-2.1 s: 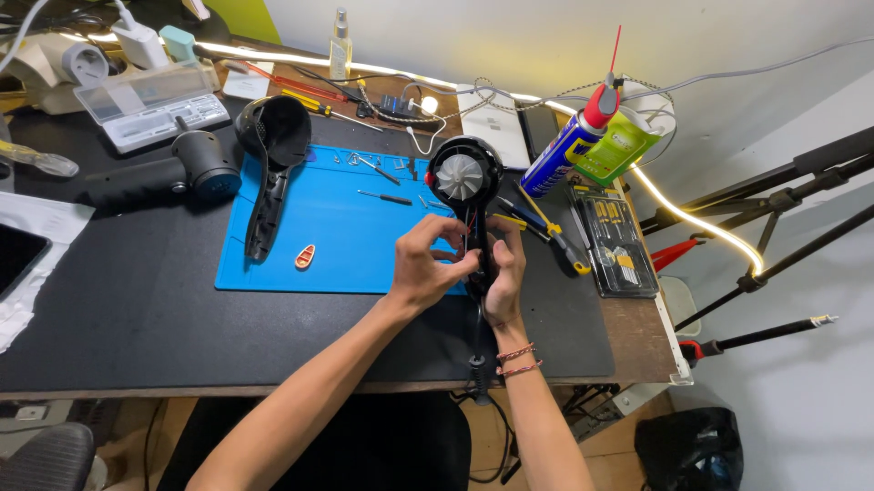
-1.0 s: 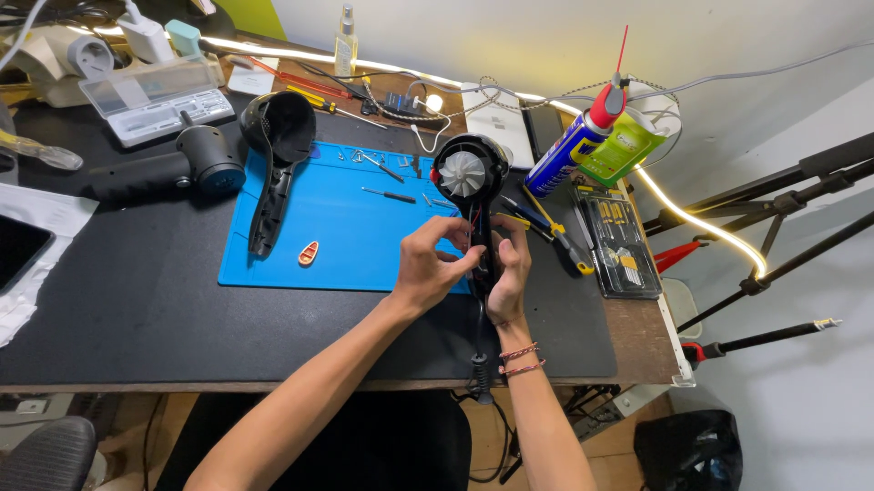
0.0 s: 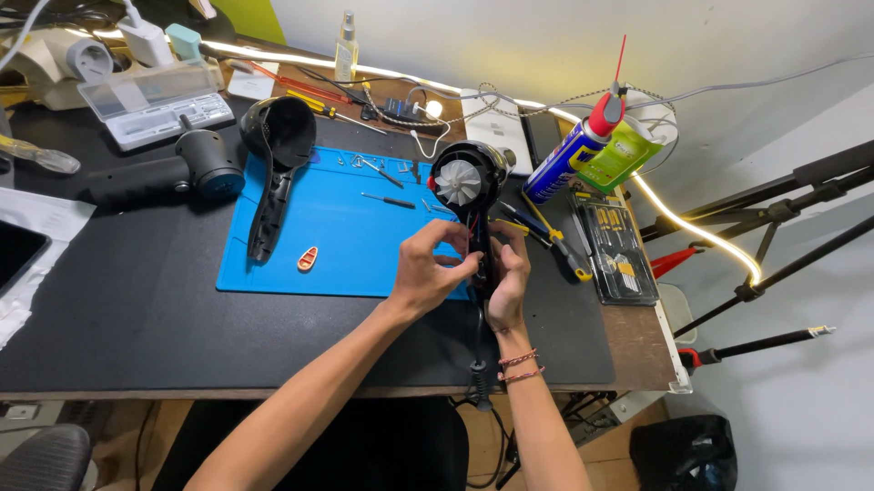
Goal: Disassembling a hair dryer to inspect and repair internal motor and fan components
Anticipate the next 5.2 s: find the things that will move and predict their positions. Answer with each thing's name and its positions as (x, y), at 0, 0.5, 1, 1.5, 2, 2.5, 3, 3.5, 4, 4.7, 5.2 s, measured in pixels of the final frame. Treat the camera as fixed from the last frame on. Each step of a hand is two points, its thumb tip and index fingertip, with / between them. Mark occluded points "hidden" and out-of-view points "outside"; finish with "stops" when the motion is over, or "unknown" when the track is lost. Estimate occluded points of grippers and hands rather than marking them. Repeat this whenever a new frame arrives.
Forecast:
black hair dryer body with exposed fan: (472, 205) (472, 205) (476, 206) (472, 208) (476, 207) (491, 210) (482, 209) (473, 192) (470, 185) (478, 184) (478, 183)
right hand: (504, 248)/(488, 229) (501, 247)/(488, 228) (485, 253)/(489, 230) (477, 250)/(482, 229) (482, 247)/(486, 229) (492, 249)/(490, 226) (497, 253)/(490, 231) (481, 257)/(496, 230) (480, 253)/(489, 237) (480, 250)/(489, 227) (485, 246)/(488, 226)

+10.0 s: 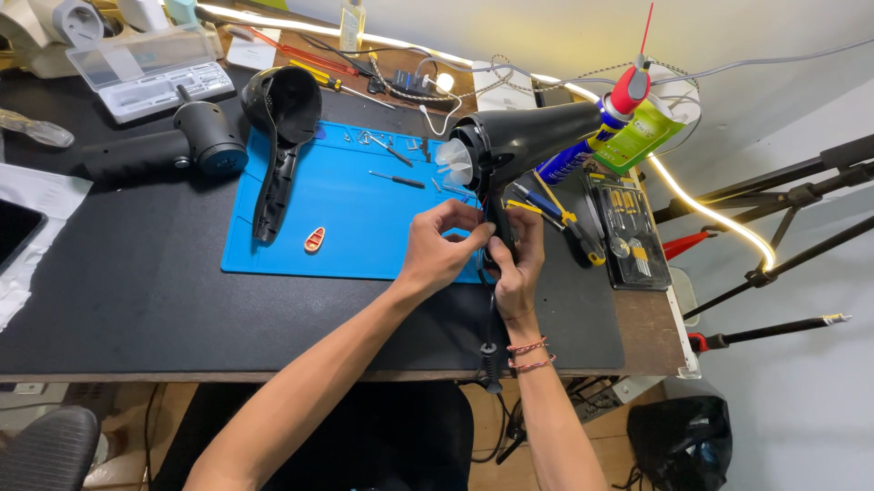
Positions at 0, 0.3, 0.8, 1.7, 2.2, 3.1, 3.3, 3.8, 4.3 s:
right hand: (500, 234)/(509, 215) (508, 231)/(513, 215) (504, 229)/(510, 212) (502, 230)/(516, 219) (500, 229)/(512, 224) (519, 230)/(516, 213) (515, 231)/(516, 213) (511, 229)/(513, 215) (513, 224)/(513, 216)

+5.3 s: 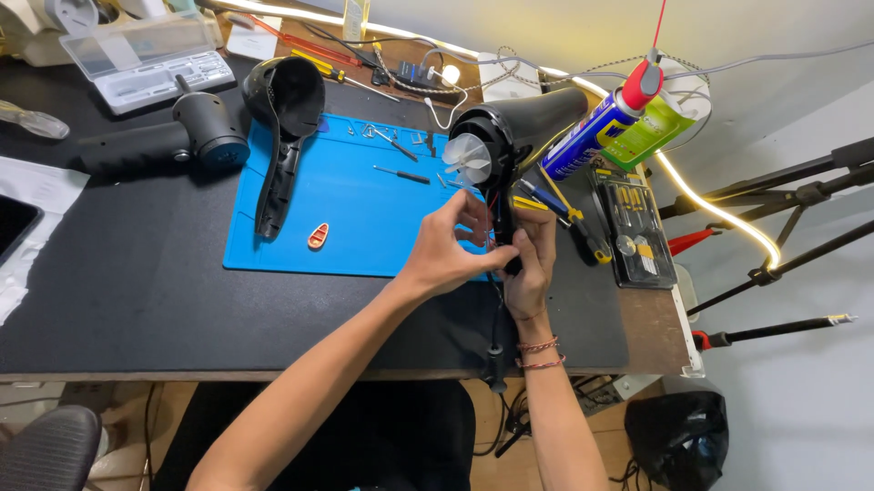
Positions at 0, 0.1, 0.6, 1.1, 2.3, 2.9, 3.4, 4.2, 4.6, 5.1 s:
left hand: (512, 248)/(485, 227) (511, 265)/(481, 229) (508, 263)/(494, 228) (514, 254)/(496, 224) (517, 251)/(505, 230) (505, 248)/(495, 229) (506, 250)/(498, 230) (506, 247)/(491, 233) (513, 248)/(502, 218) (504, 241)/(495, 231)

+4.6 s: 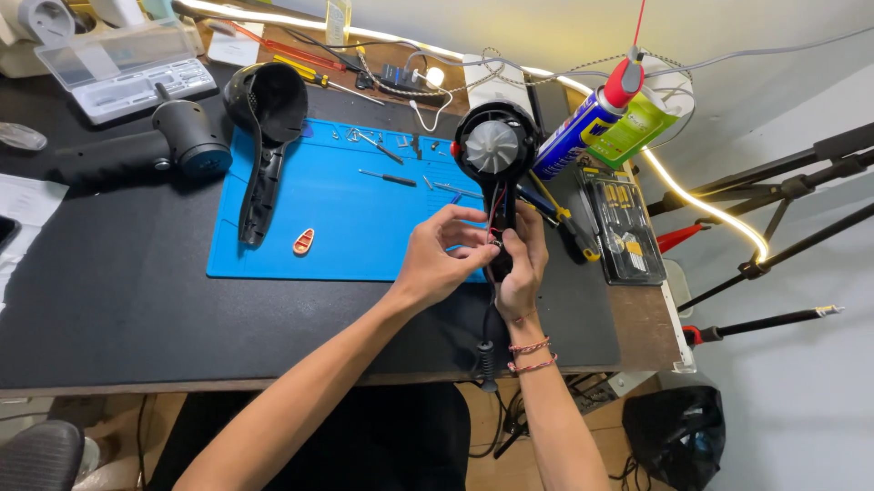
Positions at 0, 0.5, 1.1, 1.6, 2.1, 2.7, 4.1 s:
left hand: (497, 249)/(486, 219) (489, 242)/(479, 232) (484, 240)/(471, 249) (489, 238)/(477, 250) (487, 238)/(475, 239) (490, 241)/(478, 236) (501, 242)/(493, 240)
right hand: (509, 230)/(510, 204) (518, 228)/(510, 206) (517, 227)/(510, 204) (517, 227)/(511, 202) (517, 225)/(511, 206) (507, 226)/(504, 202) (528, 225)/(519, 206)

